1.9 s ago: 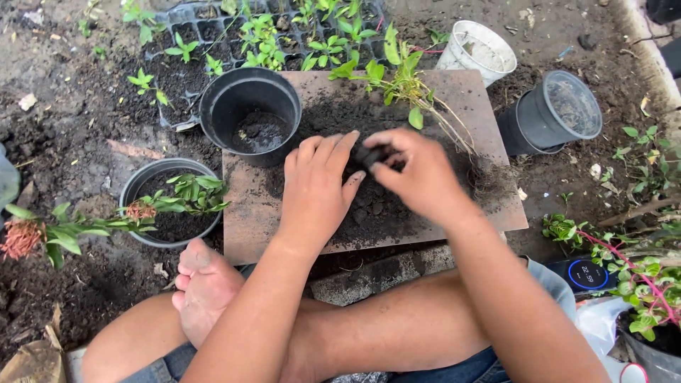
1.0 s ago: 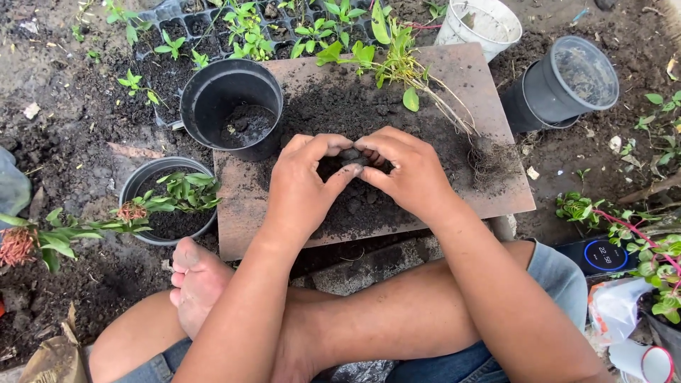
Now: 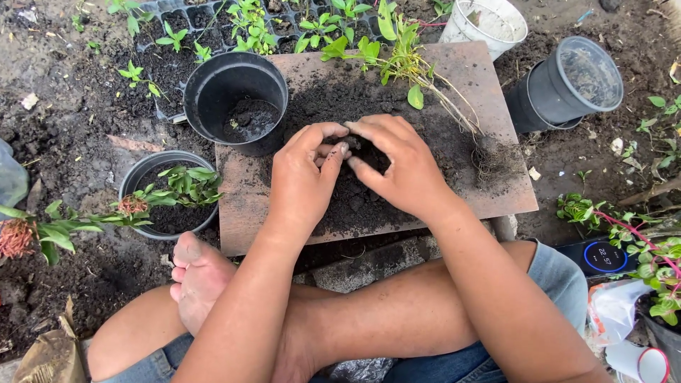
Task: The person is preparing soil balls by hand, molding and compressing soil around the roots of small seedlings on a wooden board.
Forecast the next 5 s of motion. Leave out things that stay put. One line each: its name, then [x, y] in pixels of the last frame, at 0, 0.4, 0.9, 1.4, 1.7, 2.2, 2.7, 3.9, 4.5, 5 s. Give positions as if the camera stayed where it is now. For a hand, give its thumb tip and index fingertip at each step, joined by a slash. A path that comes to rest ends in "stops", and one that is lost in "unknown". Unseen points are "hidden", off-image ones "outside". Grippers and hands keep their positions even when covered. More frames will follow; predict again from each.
left hand: [339, 144]/[343, 134] [347, 145]/[346, 138] [337, 135]/[336, 125] [349, 149]/[351, 126] [340, 149]/[337, 131] [340, 151]/[337, 139] [346, 147]/[350, 140] [332, 147]/[341, 136] [346, 161]/[350, 131] [349, 150]/[349, 134]
right hand: [355, 158]/[348, 125] [354, 153]/[355, 138] [368, 138]/[369, 122] [364, 138]/[367, 130] [376, 135]/[378, 126] [358, 149]/[347, 132] [355, 151]/[359, 136] [383, 138]/[376, 129] [364, 144]/[363, 131] [368, 146]/[373, 140]

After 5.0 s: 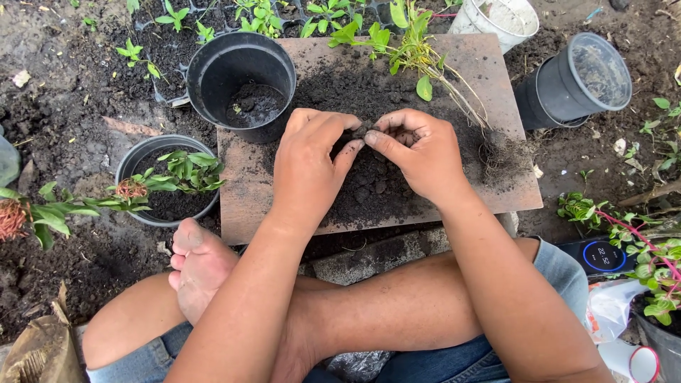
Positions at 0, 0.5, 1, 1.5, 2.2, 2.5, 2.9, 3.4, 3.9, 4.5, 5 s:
left hand: [357, 142]/[358, 125] [343, 140]/[344, 130] [340, 140]/[341, 133] [347, 152]/[348, 135] [342, 146]/[346, 118] [360, 148]/[362, 124] [351, 142]/[355, 130] [352, 141]/[349, 127] [338, 143]/[344, 132] [344, 149]/[343, 123] [347, 148]/[350, 136]
right hand: [374, 138]/[380, 132] [375, 131]/[370, 116] [369, 136]/[367, 132] [393, 135]/[391, 113] [386, 143]/[379, 129] [377, 144]/[376, 124] [377, 141]/[370, 130] [368, 140]/[361, 122] [382, 133]/[375, 121] [364, 135]/[359, 121] [371, 128]/[365, 119]

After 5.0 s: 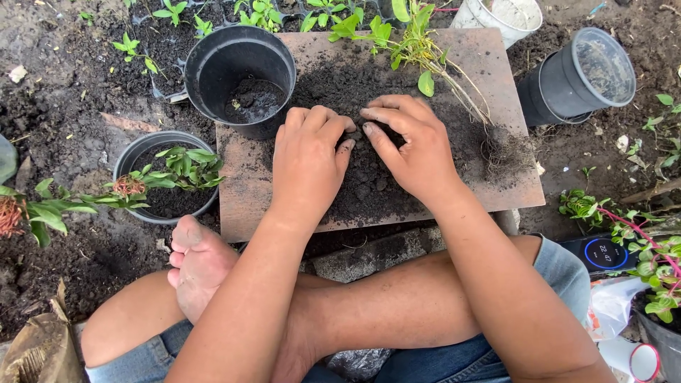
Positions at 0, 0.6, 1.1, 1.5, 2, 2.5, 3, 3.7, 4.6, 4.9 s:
left hand: [346, 144]/[349, 132] [353, 132]/[351, 124] [355, 133]/[355, 117] [350, 142]/[351, 128] [350, 137]/[349, 124] [348, 146]/[354, 138] [343, 148]/[350, 126] [346, 141]/[354, 122] [345, 130]/[347, 123] [343, 132]/[351, 105]
right hand: [370, 124]/[364, 114] [374, 129]/[373, 123] [373, 130]/[371, 113] [370, 130]/[370, 125] [364, 138]/[359, 122] [362, 144]/[366, 136] [370, 137]/[375, 114] [373, 139]/[368, 123] [366, 135]/[368, 121] [368, 131]/[361, 117]

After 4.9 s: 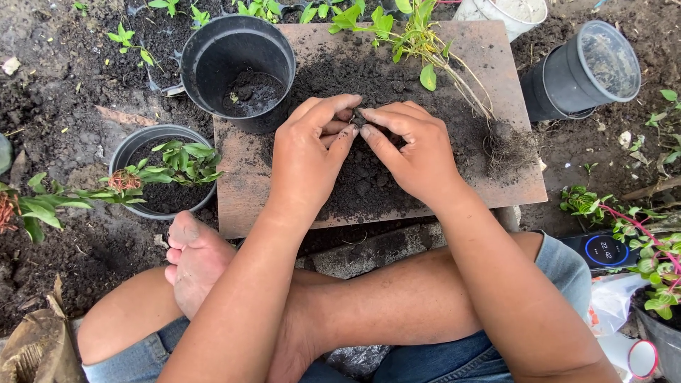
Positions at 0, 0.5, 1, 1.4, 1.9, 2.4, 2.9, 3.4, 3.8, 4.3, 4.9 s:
left hand: [346, 128]/[354, 100] [349, 125]/[353, 108] [344, 122]/[348, 113] [339, 133]/[348, 123] [344, 145]/[345, 129] [344, 139]/[343, 133] [354, 137]/[354, 136] [354, 133]/[353, 137] [358, 131]/[357, 124] [361, 136]/[361, 130] [341, 141]/[341, 123]
right hand: [370, 127]/[363, 113] [365, 134]/[365, 112] [376, 122]/[369, 113] [385, 124]/[384, 113] [380, 145]/[380, 131] [382, 125]/[378, 106] [378, 133]/[378, 123] [375, 126]/[370, 120] [373, 125]/[373, 107] [376, 124]/[377, 117] [391, 119]/[391, 108]

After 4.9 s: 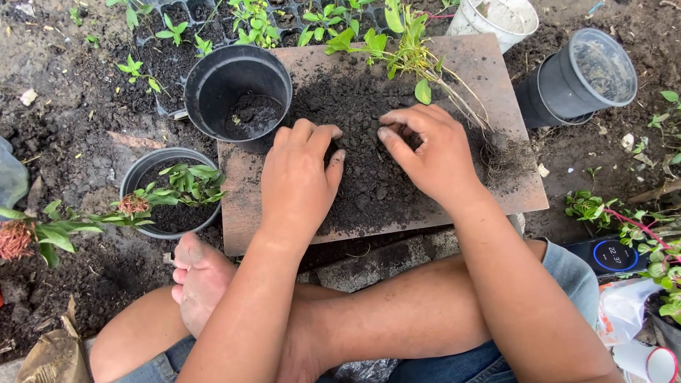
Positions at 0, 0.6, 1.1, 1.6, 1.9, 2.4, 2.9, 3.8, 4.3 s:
left hand: [337, 154]/[336, 136] [335, 156]/[338, 145] [327, 171]/[326, 153] [336, 169]/[334, 154] [343, 148]/[341, 145] [347, 151]/[345, 129] [338, 146]/[341, 129] [335, 137]/[338, 129] [343, 145]/[346, 139]
right hand: [385, 131]/[384, 120] [376, 140]/[371, 127] [366, 183]/[358, 161] [367, 153]/[363, 134] [357, 157]/[351, 131] [359, 143]/[359, 126] [380, 134]/[377, 123] [375, 135]/[369, 126] [360, 153]/[357, 133]

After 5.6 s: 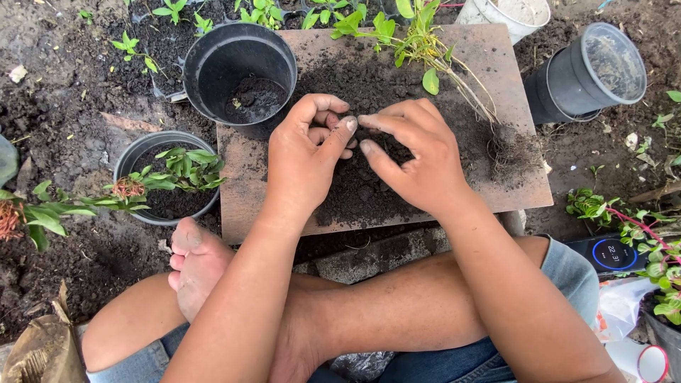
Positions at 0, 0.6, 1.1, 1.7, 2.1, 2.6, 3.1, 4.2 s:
dark soil clump: hidden hidden hidden hidden hidden [362, 147] [363, 138] [363, 127]
left hand: [346, 121]/[345, 110] [349, 128]/[348, 115] [348, 124]/[349, 118] [355, 148]/[356, 132] [355, 198]/[368, 168] [353, 162]/[353, 145] [357, 143]/[354, 131] [345, 133]/[352, 119]
right hand: [367, 141]/[360, 119] [365, 133]/[364, 126] [359, 140]/[361, 124] [402, 165]/[395, 155] [393, 193]/[393, 172] [377, 152]/[372, 133] [369, 149]/[368, 126] [369, 135]/[377, 121]

